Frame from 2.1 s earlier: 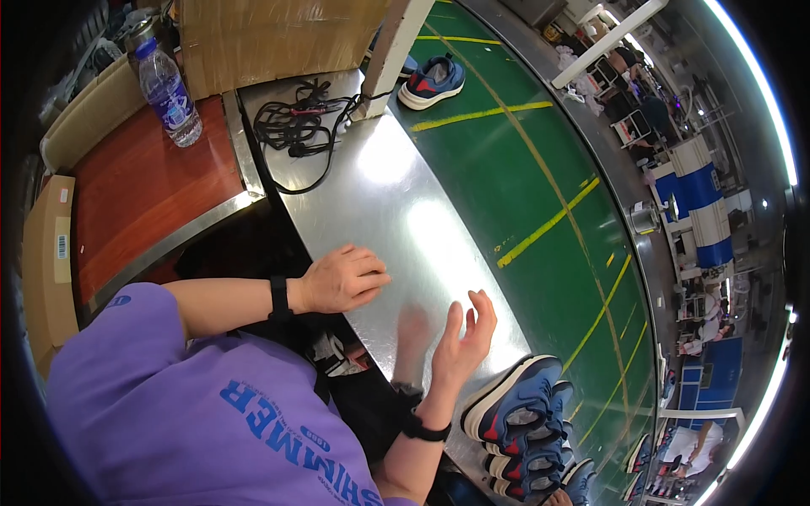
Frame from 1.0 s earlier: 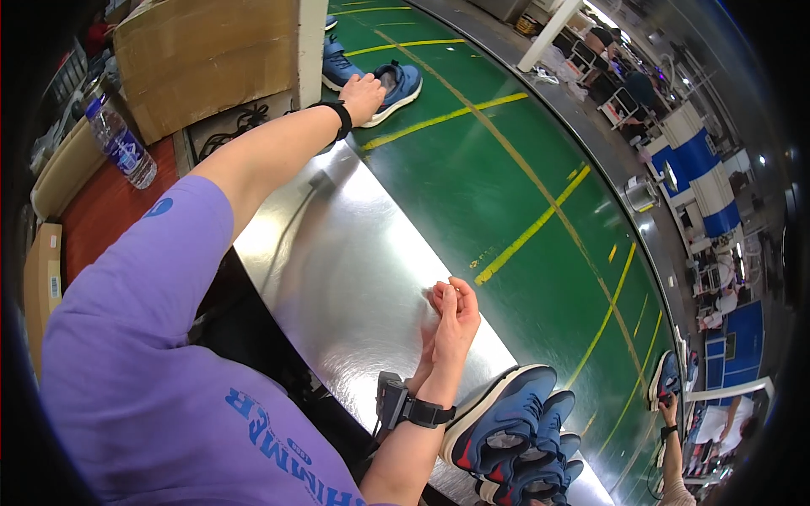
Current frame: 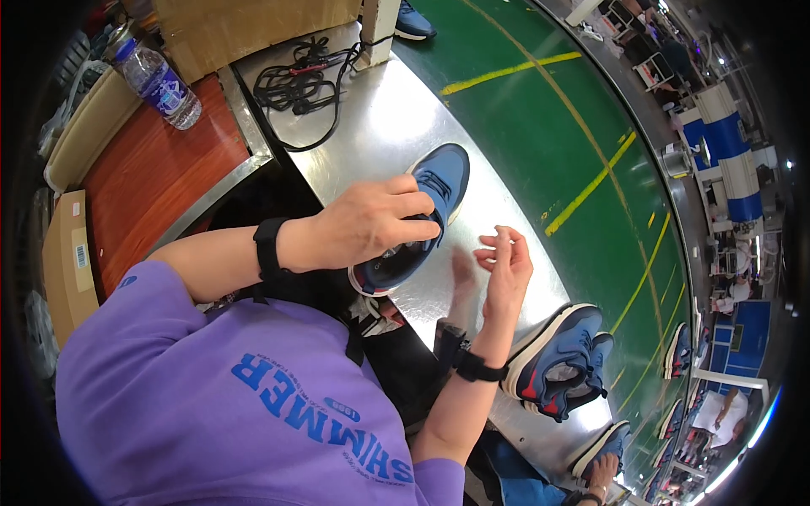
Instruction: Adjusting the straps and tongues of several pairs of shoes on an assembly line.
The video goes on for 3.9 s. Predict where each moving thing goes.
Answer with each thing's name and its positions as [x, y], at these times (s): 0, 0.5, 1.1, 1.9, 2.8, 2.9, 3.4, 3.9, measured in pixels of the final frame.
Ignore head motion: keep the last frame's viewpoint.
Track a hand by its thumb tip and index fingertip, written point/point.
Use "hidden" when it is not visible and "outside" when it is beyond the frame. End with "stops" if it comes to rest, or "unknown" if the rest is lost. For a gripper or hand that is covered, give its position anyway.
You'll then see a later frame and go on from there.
blue strap sneaker: [421, 215] [424, 208] [421, 226] [409, 215] [408, 226] [409, 222] [398, 226] [515, 309]
blue strap sneaker: [411, 22] [411, 22] [411, 22] [411, 22] [411, 22] [411, 22] [411, 22] [421, 43]
left hand: [412, 233]/[430, 224] [404, 297]/[408, 265] [371, 303]/[367, 293] [366, 282]/[365, 269] [388, 229]/[420, 226] [387, 221]/[422, 222] [398, 224]/[437, 204] [413, 34]/[405, 7]
right hand: [502, 232]/[496, 229] [461, 249]/[429, 264] [456, 257]/[446, 288] [421, 240]/[414, 274] [340, 287]/[372, 274] [343, 288]/[372, 274] [347, 292]/[380, 289] [462, 336]/[501, 344]

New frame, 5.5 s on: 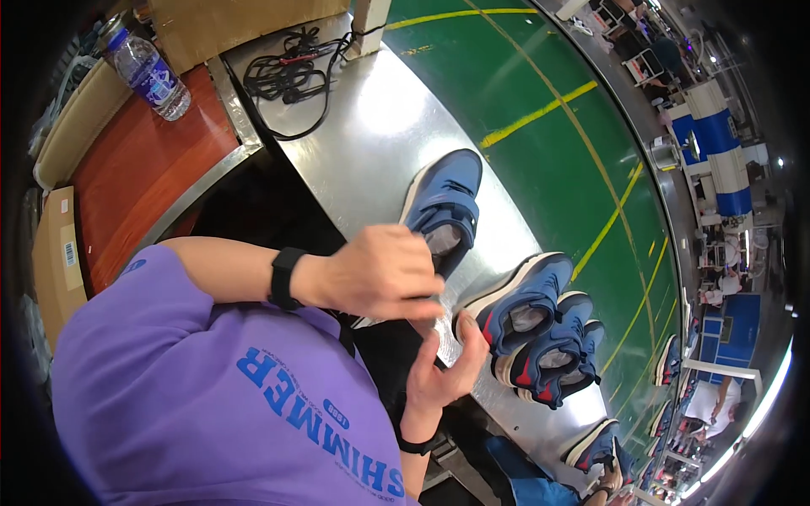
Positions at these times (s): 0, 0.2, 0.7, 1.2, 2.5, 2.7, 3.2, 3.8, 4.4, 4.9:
blue strap sneaker: [519, 302] [519, 302] [519, 302] [519, 302] [519, 302] [519, 302] [519, 302] [519, 302] [527, 299] [563, 356]
blue strap sneaker: [442, 213] [437, 217] [442, 207] [410, 253] [408, 246] [408, 245] [411, 222] [408, 233] [485, 255] [536, 321]
blue strap sneaker: [547, 345] [547, 345] [547, 345] [547, 345] [547, 345] [547, 345] [547, 345] [547, 345] [551, 337] [579, 388]
blue strap sneaker: [583, 359] [583, 359] [583, 359] [583, 359] [583, 359] [583, 359] [583, 359] [583, 359] [572, 362] [583, 408]
left hand: [430, 310]/[439, 281] [448, 228]/[465, 199] [440, 250]/[453, 242] [421, 255]/[381, 245] [410, 244]/[386, 264] [402, 249]/[366, 272] [407, 271]/[430, 240] [364, 268]/[383, 209] [390, 253]/[416, 226] [376, 242]/[400, 220]
right hand: [427, 330]/[464, 318] [382, 284]/[432, 264] [389, 256]/[408, 253] [361, 309]/[378, 318] [371, 299]/[389, 315] [361, 297]/[378, 314] [348, 286]/[360, 293] [346, 286]/[358, 295] [438, 270]/[445, 293] [501, 341]/[505, 360]

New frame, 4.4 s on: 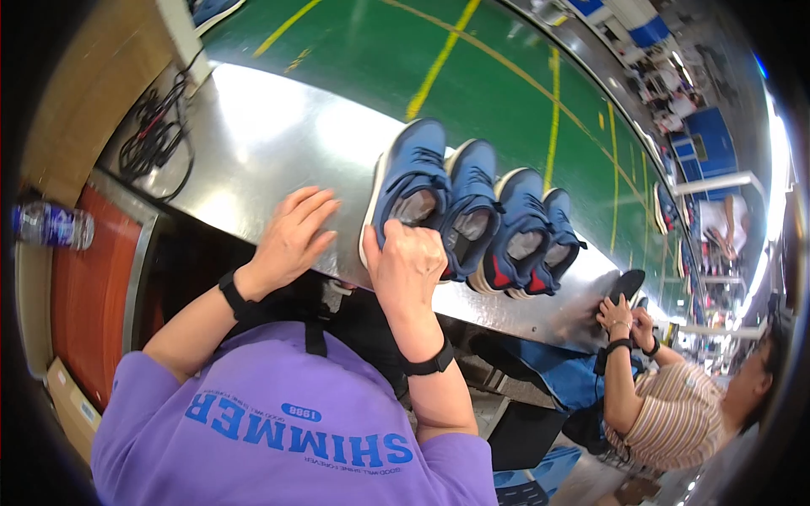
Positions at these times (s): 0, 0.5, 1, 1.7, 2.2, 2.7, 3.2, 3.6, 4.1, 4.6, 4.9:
blue strap sneaker: [471, 209] [542, 242] [557, 249] stops
blue strap sneaker: [409, 192] [494, 224] [534, 239] [510, 247] stops
blue strap sneaker: [514, 231] [573, 264] [597, 268] [597, 268] [597, 268] [597, 268] hidden hidden hidden hidden hidden
blue strap sneaker: [553, 244] [594, 280] [608, 279] [608, 279] [608, 279] [608, 279] hidden hidden hidden hidden hidden
left hand: [327, 238]/[333, 203] [312, 236]/[321, 206] [313, 233]/[320, 203] [320, 237]/[323, 211] [403, 127]/[404, 105] [416, 126]/[417, 117] [411, 129]/[412, 116] [406, 131]/[407, 115] [399, 120]/[399, 103] [392, 119]/[392, 102] [394, 122]/[393, 106]
right hand: [372, 229]/[390, 245] [473, 259]/[487, 274] [510, 256]/[536, 250] [400, 130]/[392, 128] [423, 117]/[407, 107] [421, 129]/[421, 115] [405, 126]/[416, 112] [402, 125]/[418, 111] [372, 126]/[403, 107] [365, 125]/[388, 107] [371, 124]/[389, 108]

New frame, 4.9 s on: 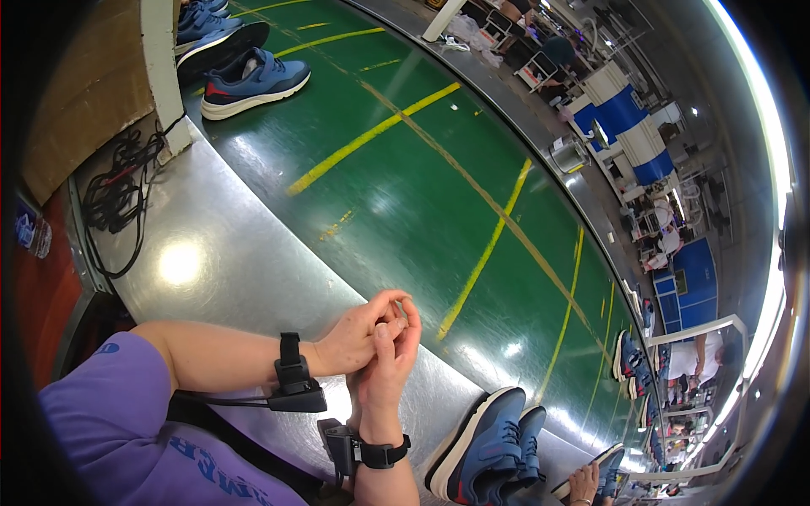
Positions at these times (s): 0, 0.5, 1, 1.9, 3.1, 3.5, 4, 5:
left hand: [403, 325]/[406, 297] [398, 321]/[404, 296] [397, 318]/[403, 296] [396, 318]/[401, 301] [392, 318]/[399, 303] [390, 312]/[396, 299] [387, 308]/[394, 295] [383, 303]/[390, 287]
right hand: [378, 327]/[401, 300] [376, 323]/[399, 298] [374, 320]/[396, 296] [377, 318]/[397, 296] [374, 319]/[394, 297] [371, 313]/[390, 293] [369, 310]/[388, 290] [366, 304]/[385, 286]

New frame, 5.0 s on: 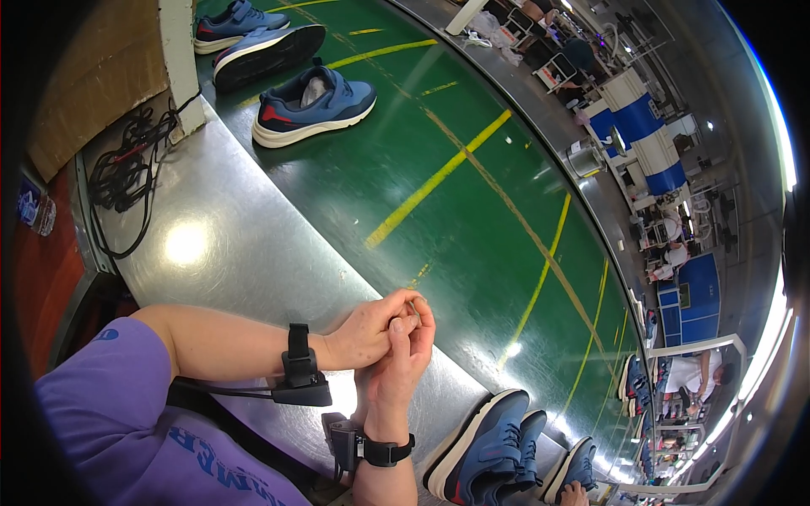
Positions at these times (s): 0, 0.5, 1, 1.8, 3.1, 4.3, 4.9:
blue strap sneaker: [313, 108] [313, 108] [313, 108] [313, 108] [322, 104] [209, 364] [121, 392]
blue strap sneaker: [268, 56] [268, 56] [268, 56] [268, 56] [289, 63] [149, 187] [149, 187]
right hand: [396, 321]/[415, 300] [396, 316]/[412, 296] [392, 314]/[410, 294] [410, 292]/[411, 275] [324, 240]/[334, 228] [296, 351]/[269, 370] [295, 352]/[275, 395]

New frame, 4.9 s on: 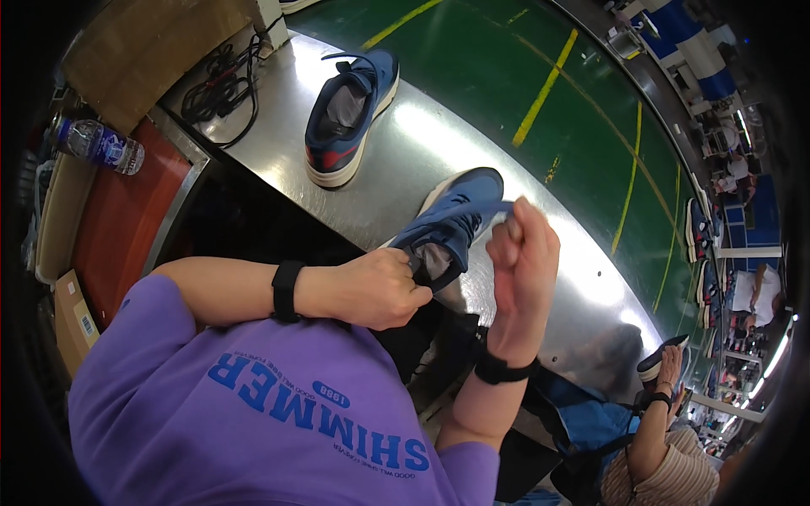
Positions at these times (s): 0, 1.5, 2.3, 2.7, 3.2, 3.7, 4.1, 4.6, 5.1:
blue strap sneaker: [445, 228] [437, 222] [435, 227] [437, 218] [426, 216] [443, 220] [438, 222] [440, 224] [516, 236]
blue strap sneaker: [351, 118] [351, 118] [351, 118] [351, 118] [351, 118] [351, 118] [351, 118] [351, 118] [338, 105]
left hand: [411, 309]/[400, 299] [432, 248]/[451, 237] [397, 337]/[417, 308] [392, 305]/[423, 297] [387, 299]/[422, 279] [432, 245]/[455, 214] [435, 248]/[464, 238] [454, 260]/[467, 247] [333, 176]/[331, 134]
right hand: [520, 198]/[510, 231] [440, 264]/[461, 248] [509, 248]/[472, 265] [484, 242]/[472, 267] [445, 241]/[435, 270] [364, 301]/[421, 268] [383, 286]/[418, 283] [389, 285]/[432, 279] [491, 269]/[528, 269]

